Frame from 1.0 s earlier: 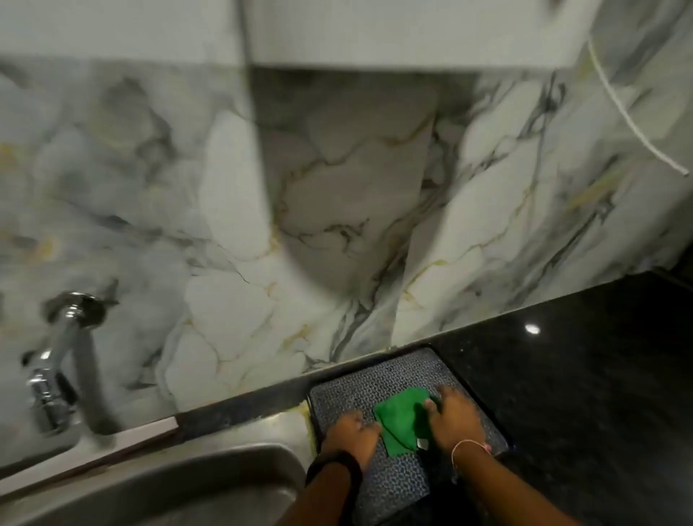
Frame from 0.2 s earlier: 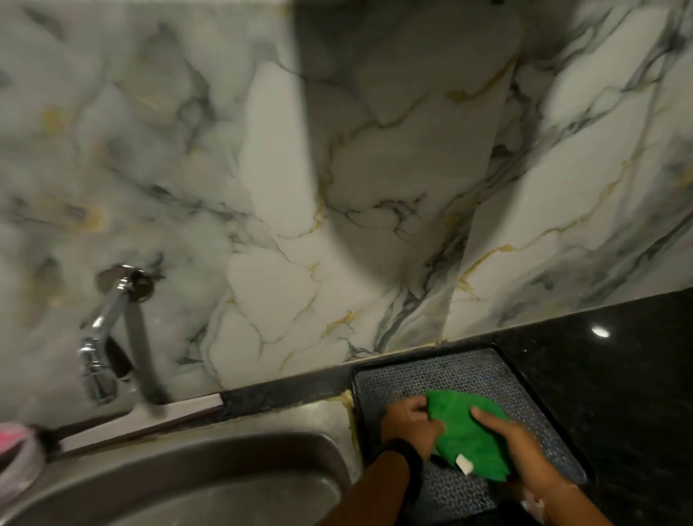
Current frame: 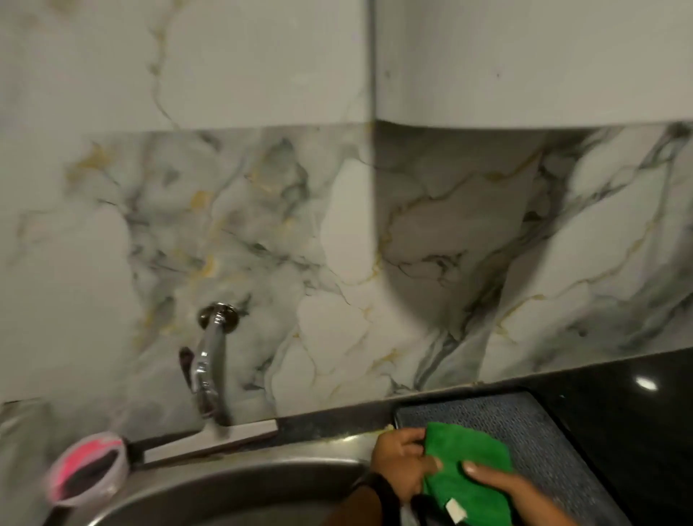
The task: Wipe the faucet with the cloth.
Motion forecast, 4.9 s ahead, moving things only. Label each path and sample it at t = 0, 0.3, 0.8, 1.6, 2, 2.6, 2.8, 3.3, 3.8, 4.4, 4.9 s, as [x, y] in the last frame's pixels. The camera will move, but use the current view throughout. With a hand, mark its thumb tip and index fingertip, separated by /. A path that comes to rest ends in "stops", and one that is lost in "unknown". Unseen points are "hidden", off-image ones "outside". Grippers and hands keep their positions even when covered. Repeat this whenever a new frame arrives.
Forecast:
green cloth: [468, 471] [276, 369] [209, 328] [217, 343] [211, 321] [168, 324] [235, 340] [210, 348] [207, 351] [215, 345] [202, 360]
left hand: [443, 478]/[444, 448] [198, 341]/[210, 305] [160, 227]/[171, 174] [166, 225]/[173, 174] [167, 225]/[174, 174] [163, 226]/[173, 174] [159, 222]/[166, 170] [164, 224]/[172, 174] stops
right hand: [453, 482]/[440, 459] [280, 375]/[273, 348] [215, 353]/[201, 313] [197, 361]/[189, 356] [221, 336]/[212, 309] [170, 329]/[178, 315] [223, 354]/[226, 344] [202, 351]/[193, 356] [174, 327]/[200, 343] [171, 368]/[179, 354] [192, 323]/[176, 347]

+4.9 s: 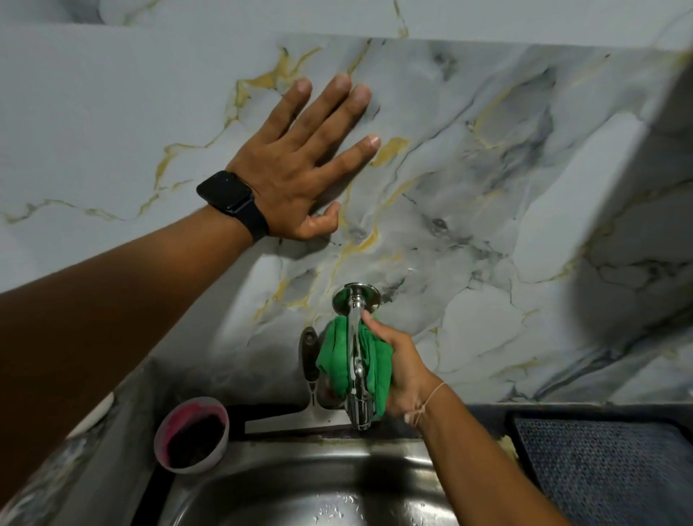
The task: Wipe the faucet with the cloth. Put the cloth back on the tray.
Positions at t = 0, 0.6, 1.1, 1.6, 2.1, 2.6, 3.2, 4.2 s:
green cloth: [363, 360] [365, 399] [362, 354] [374, 401] [342, 312] [369, 369] [460, 490] [648, 503]
left hand: [344, 187]/[377, 118] [343, 186]/[374, 118] [344, 184]/[373, 115] [343, 186]/[373, 119] [342, 186]/[374, 118] [342, 190]/[373, 122] [400, 260]/[396, 179] [645, 508]/[630, 498]
right hand: [355, 313]/[324, 335] [340, 401]/[352, 374] [351, 312]/[328, 333] [348, 401]/[345, 381] [321, 348]/[375, 295] [346, 366]/[343, 364] [459, 500]/[437, 446] [669, 497]/[662, 488]

